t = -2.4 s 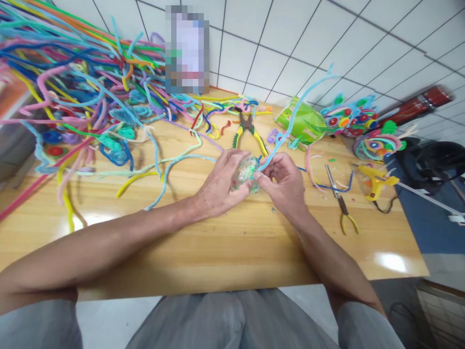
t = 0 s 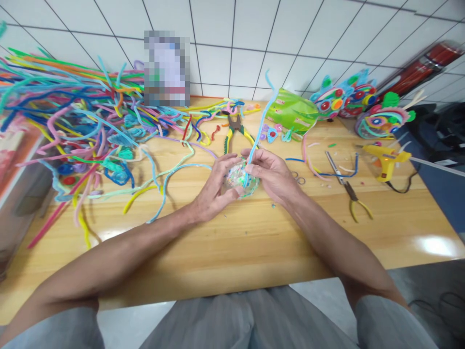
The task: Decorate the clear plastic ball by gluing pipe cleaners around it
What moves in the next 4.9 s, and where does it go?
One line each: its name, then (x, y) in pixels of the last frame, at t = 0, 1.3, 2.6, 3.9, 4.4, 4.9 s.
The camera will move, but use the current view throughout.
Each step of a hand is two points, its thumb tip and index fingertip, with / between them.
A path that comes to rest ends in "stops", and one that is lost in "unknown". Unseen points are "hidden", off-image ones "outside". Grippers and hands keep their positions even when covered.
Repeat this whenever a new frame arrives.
long light blue pipe cleaner: (262, 121) (265, 124) (278, 132) (277, 128) (268, 129) (232, 142)
left hand: (242, 190)/(244, 161) (244, 187)/(243, 159) (244, 185)/(244, 163) (245, 192)/(246, 165) (240, 198)/(248, 158) (236, 179)/(238, 153)
right hand: (243, 169)/(250, 164) (243, 168)/(249, 166) (243, 173)/(245, 165) (242, 175)/(245, 165) (244, 169)/(249, 163) (250, 155)/(250, 150)

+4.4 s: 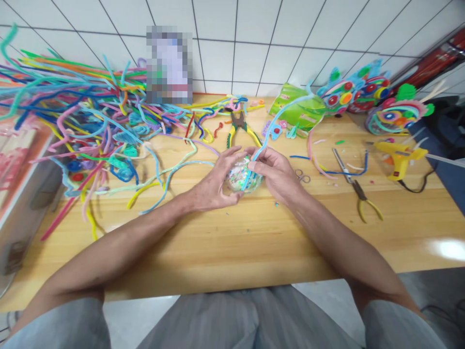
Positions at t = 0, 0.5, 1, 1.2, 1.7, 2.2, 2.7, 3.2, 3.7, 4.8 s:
long light blue pipe cleaner: (271, 125) (234, 138) (238, 141) (234, 144) (234, 141) (232, 137) (235, 144) (237, 137) (231, 129) (221, 119)
left hand: (243, 196)/(250, 154) (238, 177)/(240, 150) (241, 178)/(241, 155) (241, 177)/(243, 154) (243, 177)/(244, 152) (243, 180)/(244, 153) (245, 184)/(243, 157) (243, 187)/(244, 154) (245, 189)/(245, 153) (243, 192)/(250, 157)
right hand: (245, 166)/(251, 160) (252, 152)/(253, 147) (244, 172)/(237, 161) (244, 172)/(237, 163) (241, 172)/(235, 162) (241, 174)/(233, 162) (245, 170)/(237, 162) (243, 173)/(242, 164) (241, 175)/(245, 152) (251, 175)/(233, 171)

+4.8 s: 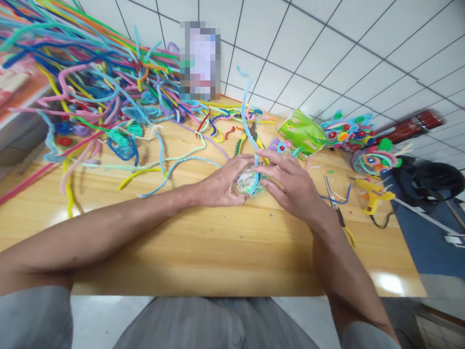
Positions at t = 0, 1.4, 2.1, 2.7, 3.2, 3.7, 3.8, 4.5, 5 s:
long light blue pipe cleaner: (245, 124) (291, 135) (276, 136) (299, 136) (289, 133) (283, 140) (282, 137) (282, 134) (280, 138)
right hand: (261, 183)/(247, 175) (266, 175)/(260, 179) (267, 173)/(263, 169) (262, 174)/(260, 179) (266, 172)/(263, 178) (367, 205)/(365, 213) (373, 209)/(372, 218) (311, 200)/(311, 198) (262, 186)/(267, 172)

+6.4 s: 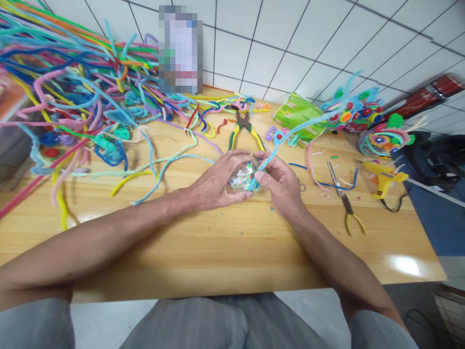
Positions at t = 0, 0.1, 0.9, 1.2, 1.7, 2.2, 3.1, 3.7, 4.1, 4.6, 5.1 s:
long light blue pipe cleaner: (293, 131) (275, 133) (268, 131) (279, 131) (275, 132) (285, 135) (281, 135) (281, 136) (283, 135) (288, 136) (282, 138)
left hand: (250, 196)/(258, 160) (249, 195)/(258, 162) (249, 199)/(262, 165) (249, 199)/(263, 165) (247, 197)/(262, 183) (246, 196)/(258, 184) (249, 199)/(259, 160) stops
right hand: (253, 174)/(258, 172) (254, 173)/(258, 172) (254, 171)/(260, 175) (256, 170)/(259, 175) (256, 167)/(259, 173) (260, 166)/(260, 171) stops

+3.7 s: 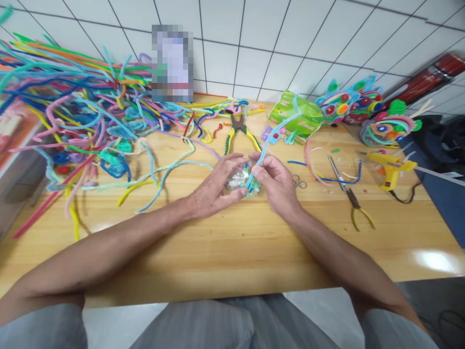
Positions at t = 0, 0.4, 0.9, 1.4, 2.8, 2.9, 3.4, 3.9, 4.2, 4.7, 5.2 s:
long light blue pipe cleaner: (271, 136) (273, 134) (277, 135) (272, 138) (276, 139) (278, 138) (274, 140) (271, 140) (267, 150) (264, 161) (269, 156)
left hand: (245, 193)/(252, 162) (247, 198)/(252, 160) (244, 198)/(251, 158) (246, 200)/(252, 161) (247, 201)/(253, 161) (248, 204)/(252, 158) (247, 199)/(254, 160) (247, 197)/(254, 163) (247, 201)/(257, 167) (247, 204)/(257, 168) (251, 199)/(253, 165)
right hand: (252, 168)/(255, 172) (253, 166)/(255, 171) (256, 167)/(258, 172) (253, 168)/(256, 173) (252, 172)/(254, 172) (253, 172)/(255, 172) (250, 175)/(252, 175) stops

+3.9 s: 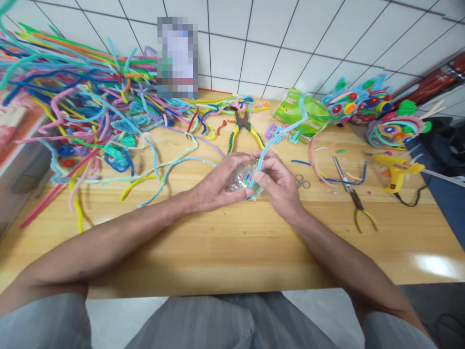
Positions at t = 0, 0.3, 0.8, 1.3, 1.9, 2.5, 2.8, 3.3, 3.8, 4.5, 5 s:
long light blue pipe cleaner: (277, 138) (272, 148) (269, 159) (274, 154) (279, 159) (283, 160) (288, 166) (281, 160) (287, 164) (280, 159) (279, 160)
right hand: (252, 173)/(255, 174) (254, 172)/(255, 172) (253, 174)/(253, 165) (254, 175)/(255, 169) (261, 164)/(261, 168) (255, 188)/(252, 182) (252, 187)/(256, 183) (265, 181)/(262, 175) (260, 181)/(271, 191) (254, 175)/(257, 177) (254, 173)/(258, 173)

